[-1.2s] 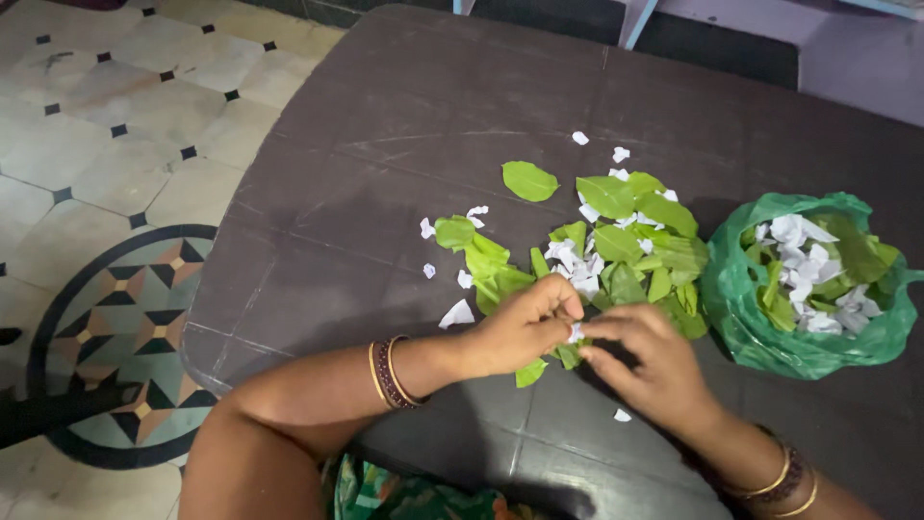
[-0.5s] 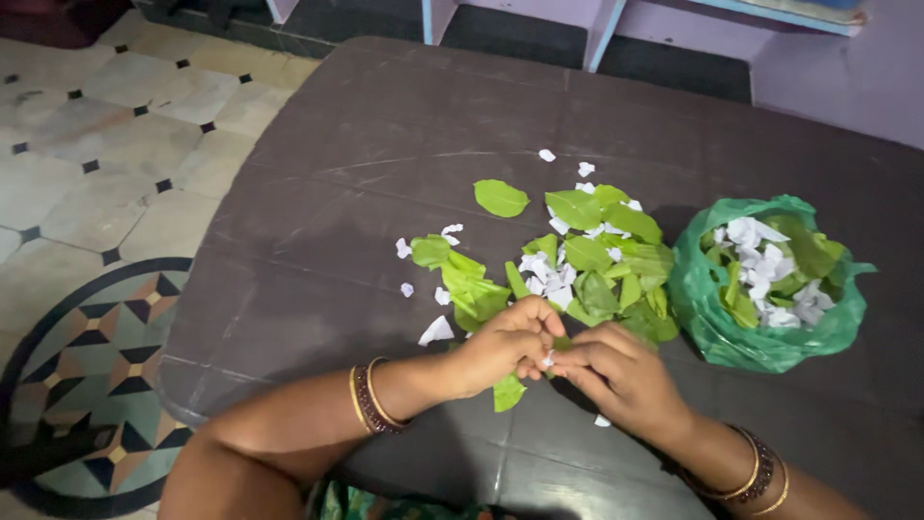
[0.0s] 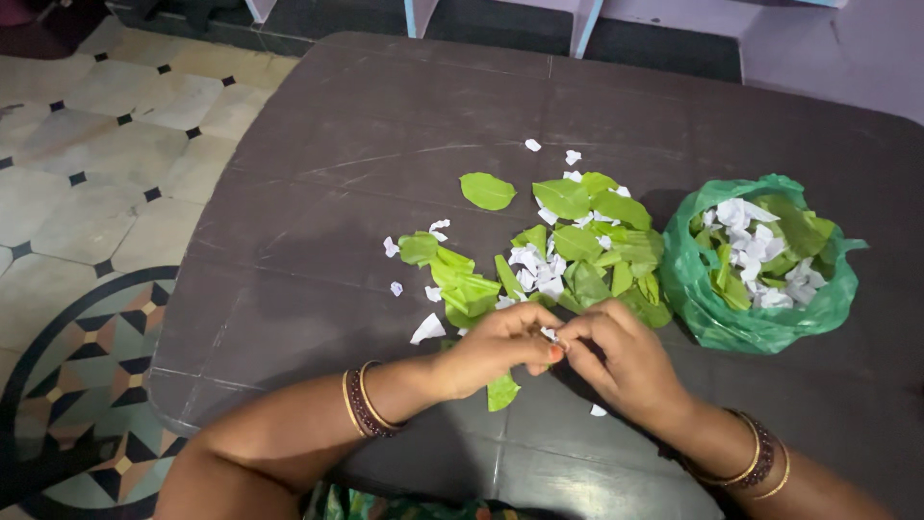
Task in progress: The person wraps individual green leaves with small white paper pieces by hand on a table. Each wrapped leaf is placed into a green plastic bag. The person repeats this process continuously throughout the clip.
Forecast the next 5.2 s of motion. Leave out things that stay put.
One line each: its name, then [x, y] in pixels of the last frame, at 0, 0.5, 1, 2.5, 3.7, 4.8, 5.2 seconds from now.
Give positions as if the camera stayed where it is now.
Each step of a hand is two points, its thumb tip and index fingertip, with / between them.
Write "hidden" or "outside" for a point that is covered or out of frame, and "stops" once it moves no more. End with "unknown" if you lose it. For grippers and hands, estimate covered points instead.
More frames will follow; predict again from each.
small white paper scrap: [552, 337] [555, 337] [561, 349] [525, 249] hidden hidden hidden
white paper strip: hidden hidden hidden hidden [549, 344] [561, 344] [581, 313]
left hand: [552, 349]/[561, 339] [556, 349]/[541, 341] [556, 365]/[546, 351] [514, 280]/[533, 251] [538, 347]/[566, 304] [552, 361]/[543, 346] [546, 330]/[545, 322]
right hand: [567, 348]/[567, 335] [571, 343]/[574, 337] [568, 352]/[570, 344] [754, 249]/[758, 232] [570, 347]/[568, 340] [564, 352]/[558, 331] [594, 315]/[611, 301]

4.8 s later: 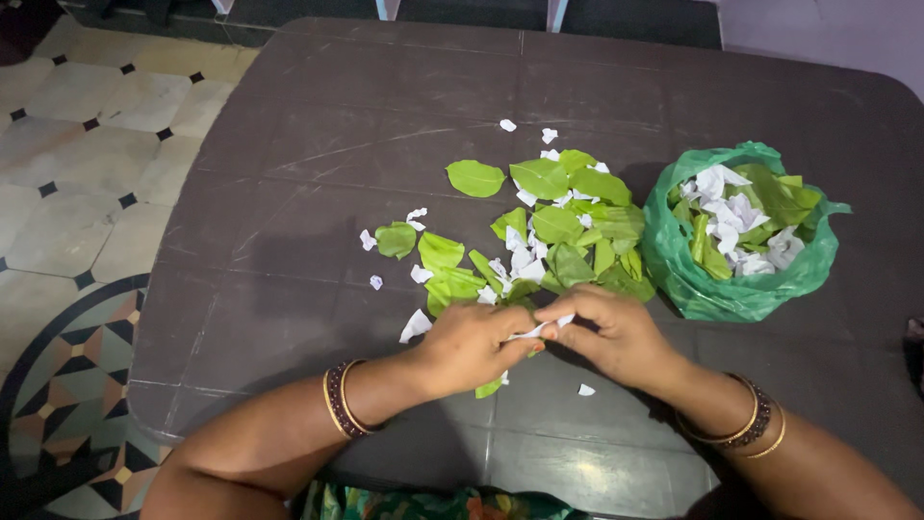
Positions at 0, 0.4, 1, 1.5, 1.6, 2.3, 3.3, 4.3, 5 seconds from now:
white paper strip: [543, 328] [561, 296] [542, 305] [530, 340] [530, 341] [552, 326] [597, 265] hidden hidden
left hand: [535, 346]/[525, 331] [526, 316]/[525, 307] [523, 308]/[532, 307] [531, 337]/[547, 323] [530, 336]/[548, 321] [534, 337]/[523, 328] [538, 330]/[543, 310] [542, 332]/[546, 318] [510, 299]/[518, 280]
right hand: [546, 336]/[539, 315] [574, 297]/[590, 281] [568, 319]/[569, 311] [555, 341]/[552, 333] [553, 342]/[549, 332] [556, 335]/[540, 315] [624, 300]/[615, 275] [706, 223]/[720, 184] [547, 293]/[531, 255]

